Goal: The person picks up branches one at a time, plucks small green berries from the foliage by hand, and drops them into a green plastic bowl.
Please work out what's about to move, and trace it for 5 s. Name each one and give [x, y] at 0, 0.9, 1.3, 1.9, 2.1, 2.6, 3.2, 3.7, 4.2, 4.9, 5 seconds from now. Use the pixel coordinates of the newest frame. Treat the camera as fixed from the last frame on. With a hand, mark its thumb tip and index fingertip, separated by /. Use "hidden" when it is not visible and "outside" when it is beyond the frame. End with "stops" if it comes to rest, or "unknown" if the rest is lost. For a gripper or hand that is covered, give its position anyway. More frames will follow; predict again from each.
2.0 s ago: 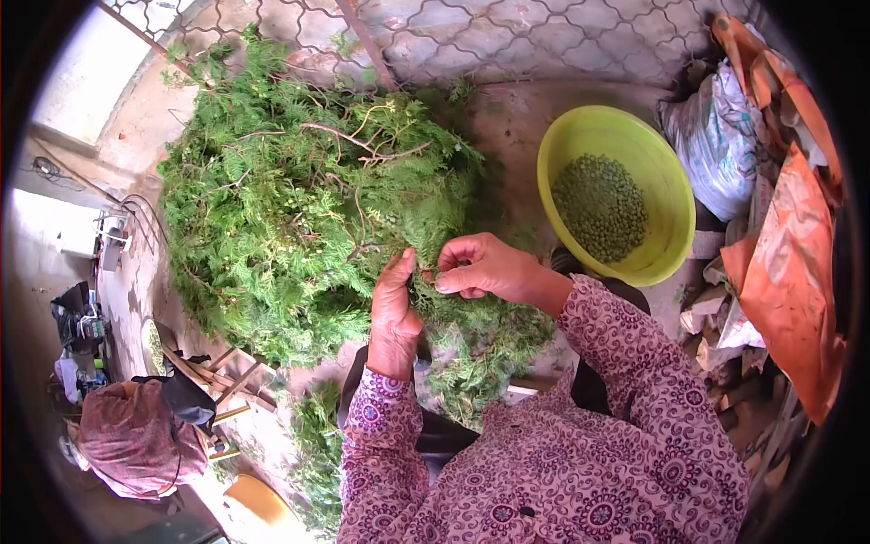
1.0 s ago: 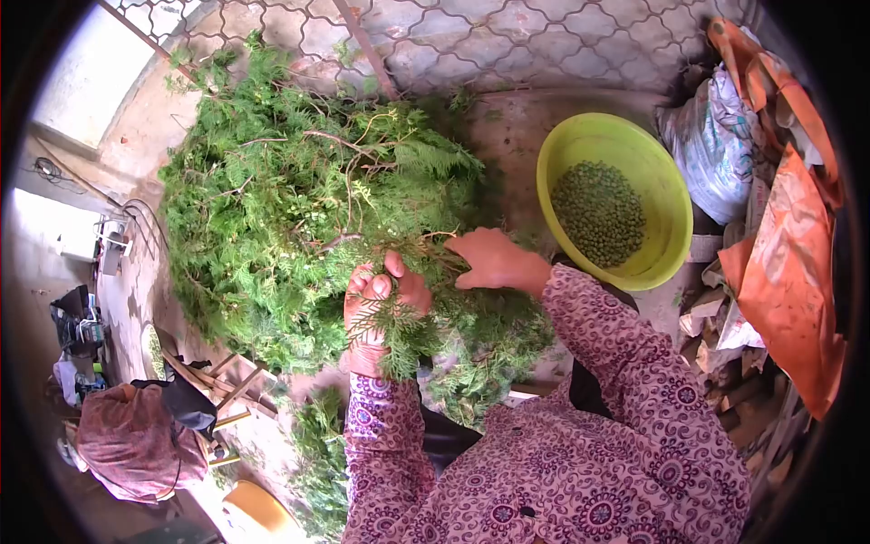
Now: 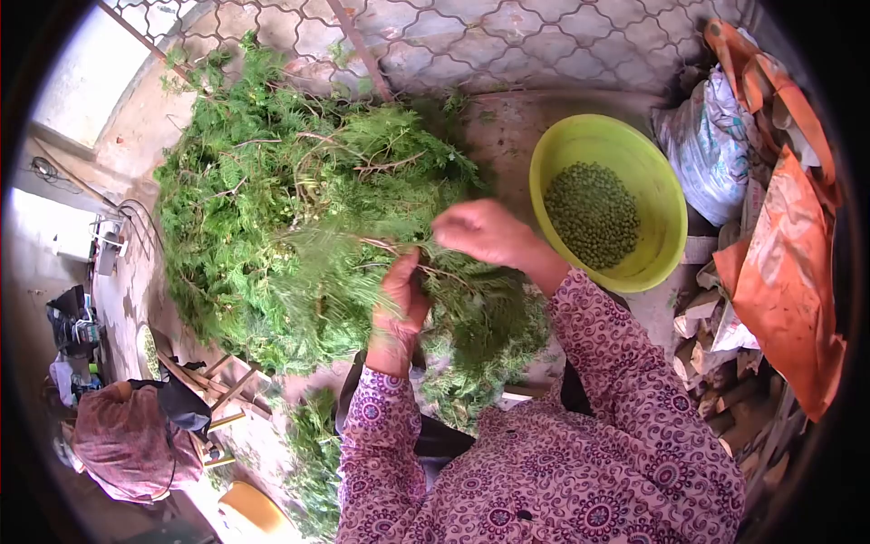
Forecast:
large forked cypress branch: [387, 258] [371, 266] [368, 264] [446, 256] [447, 261] [459, 276] [455, 275] [452, 283] [456, 281] [462, 274] [463, 276]
cluster of pale green berries: hidden hidden hidden hidden [442, 269] [451, 247] [452, 248] [448, 242] [448, 244] [461, 240] [462, 241]
left hand: [414, 251]/[423, 243] [378, 254]/[390, 245] [384, 252]/[395, 254] [454, 290]/[452, 257] [453, 286]/[459, 270] [452, 280]/[448, 286] [450, 280]/[439, 289] [449, 276]/[438, 285] [446, 272]/[435, 285] [463, 281]/[449, 293] [464, 281]/[449, 293]
right hand: [442, 254]/[441, 241] [446, 286]/[442, 268] [448, 283]/[444, 273] [461, 260]/[457, 268] [467, 256]/[463, 263] [468, 250]/[464, 241] [461, 226]/[471, 232] [470, 215]/[469, 220] [451, 253]/[459, 243] [465, 231]/[468, 219] [463, 235]/[468, 223]

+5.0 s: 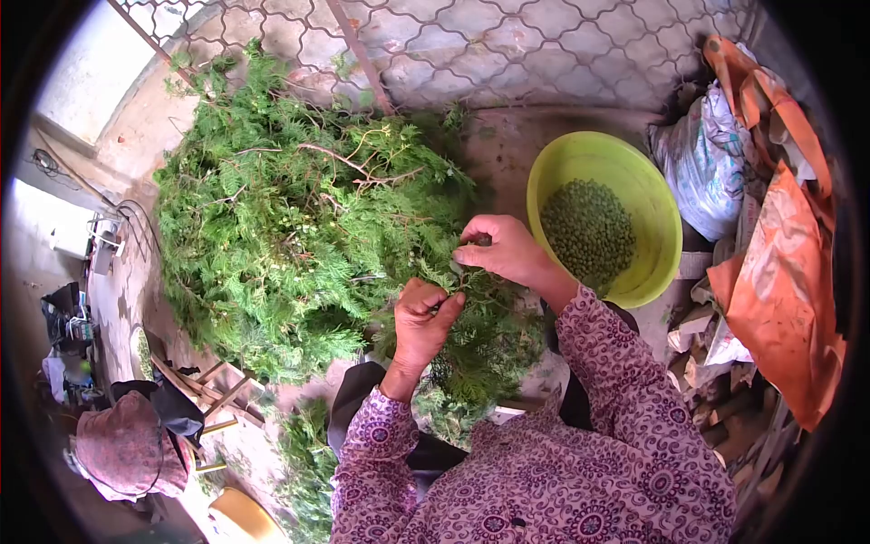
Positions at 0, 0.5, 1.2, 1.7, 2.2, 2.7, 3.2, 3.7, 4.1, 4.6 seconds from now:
large forked cypress branch: [459, 292] [462, 291] [461, 289] [459, 295] [462, 297] [428, 286] [392, 247] [392, 240] [403, 243] [411, 253]
cluster of pale green berries: [459, 258] [514, 217] [472, 253] [475, 260] [464, 264] [570, 184] hidden hidden hidden hidden
left hand: [460, 298]/[446, 309] [455, 298]/[439, 308] [458, 295]/[454, 285] [460, 297]/[445, 305] [458, 293]/[458, 284] [356, 267]/[352, 278] [320, 310]/[326, 272] [353, 320]/[328, 259] [339, 256]/[364, 250] [352, 265]/[368, 237]
right hand: [461, 253]/[465, 241] [512, 196]/[511, 195] [470, 261]/[463, 252] [467, 273]/[460, 265] [463, 271]/[458, 265] [562, 174]/[563, 166] [619, 181]/[625, 172] [486, 251]/[483, 219] [424, 288]/[415, 240] [426, 246]/[418, 239]

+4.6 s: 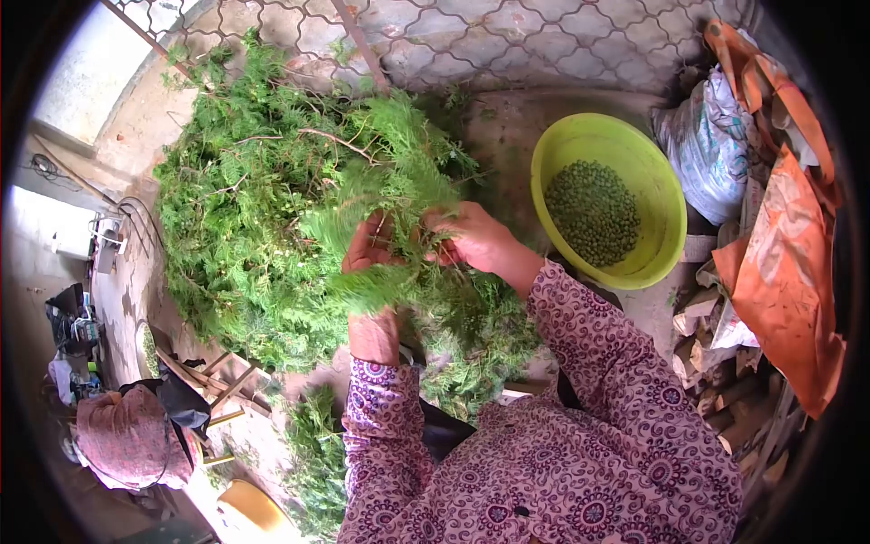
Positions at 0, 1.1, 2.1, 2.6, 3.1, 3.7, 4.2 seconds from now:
large forked cypress branch: [415, 231] [427, 244] [406, 250] [385, 257] [401, 248] [394, 253] [387, 256]
left hand: [355, 245]/[371, 217] [467, 264]/[473, 255] [408, 252]/[442, 241] [388, 249]/[400, 240] [405, 239]/[419, 234] [405, 246]/[423, 239] [393, 251]/[412, 232]
right hand: [429, 223]/[422, 218] [448, 240]/[450, 216] [464, 244]/[458, 251] [476, 252]/[479, 239] [468, 236]/[475, 216] [461, 246]/[465, 224] [457, 257]/[462, 242]

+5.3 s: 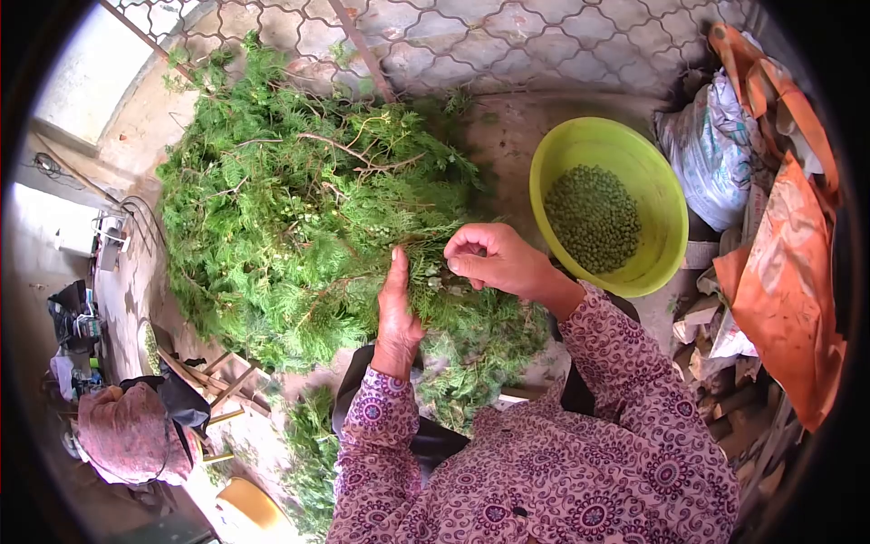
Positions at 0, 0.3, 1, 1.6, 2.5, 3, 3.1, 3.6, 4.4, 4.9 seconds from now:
left hand: [392, 250]/[420, 245] [399, 254]/[426, 251] [420, 261]/[446, 267] [407, 253]/[431, 253] [395, 259]/[424, 253] [397, 260]/[426, 254] [400, 259]/[427, 256] [395, 266]/[409, 259] [395, 261]/[423, 254] [401, 257]/[425, 257]
right hand: [450, 267]/[448, 263] [437, 289]/[437, 269] [456, 268]/[450, 267] [456, 294]/[454, 270] [446, 292]/[447, 275] [446, 279]/[448, 270] [446, 271]/[449, 266] [468, 295]/[458, 296] [438, 293]/[434, 275] [438, 288]/[445, 273]

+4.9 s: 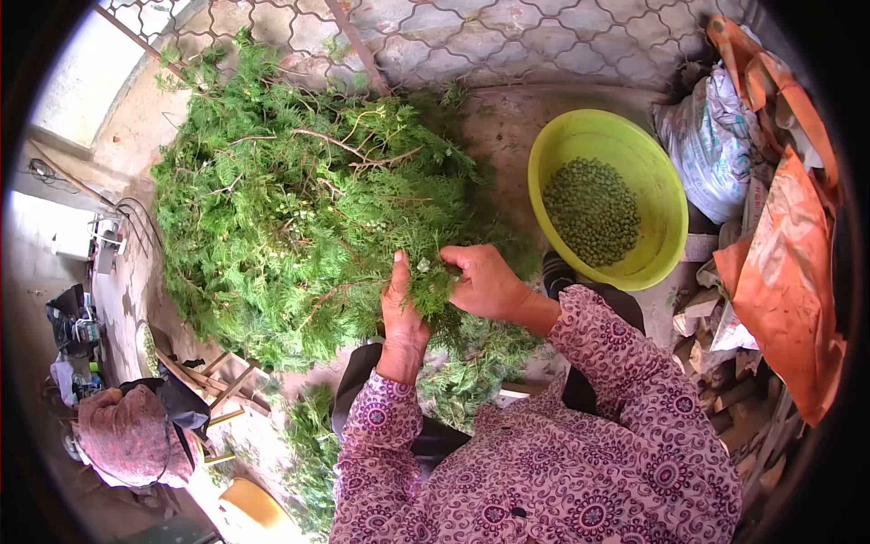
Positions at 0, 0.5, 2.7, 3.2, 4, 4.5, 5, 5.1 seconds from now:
large forked cypress branch: [383, 265] [370, 268] [443, 300] [467, 228] [468, 217] [469, 245] [466, 265] [467, 265]
left hand: [399, 254]/[423, 253] [377, 273]/[398, 259] [493, 353]/[502, 339] [473, 324]/[474, 303] [375, 266]/[348, 249] [416, 274]/[335, 220] [427, 265]/[392, 224] [411, 256]/[396, 230]
right hand: [437, 284]/[444, 269] [475, 313]/[462, 326] [463, 293]/[462, 282] [466, 222]/[458, 229] [478, 213]/[457, 200] [461, 249]/[438, 237] [443, 281]/[420, 265] [437, 284]/[416, 260]

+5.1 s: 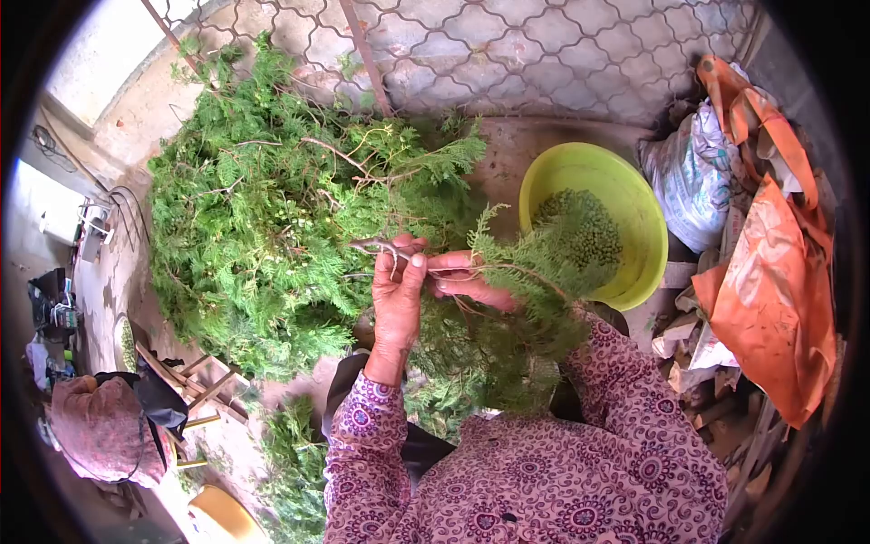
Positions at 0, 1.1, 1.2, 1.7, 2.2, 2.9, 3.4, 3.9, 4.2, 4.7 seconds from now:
large forked cypress branch: [469, 272] [354, 319] [356, 321] [340, 357] [180, 472] hidden hidden hidden hidden hidden
small cypress sprig: hidden hidden hidden hidden hidden hidden [458, 357] [446, 322] [420, 314] [420, 295]
left hand: [420, 259]/[406, 236] [268, 315]/[277, 305] [261, 320]/[269, 308] [229, 346]/[242, 331] [150, 490]/[136, 486] [294, 386]/[272, 375] [377, 325]/[364, 307] [431, 343]/[417, 311] [447, 328]/[407, 270] [396, 280]/[392, 275]
right hand: [441, 288]/[420, 266] [576, 215]/[563, 214] [587, 218]/[573, 217] [610, 222]/[594, 222] [614, 223]/[601, 225] [510, 313]/[511, 315] [449, 385]/[452, 371] [472, 311]/[468, 317] [461, 291]/[450, 299] [443, 287]/[432, 279]

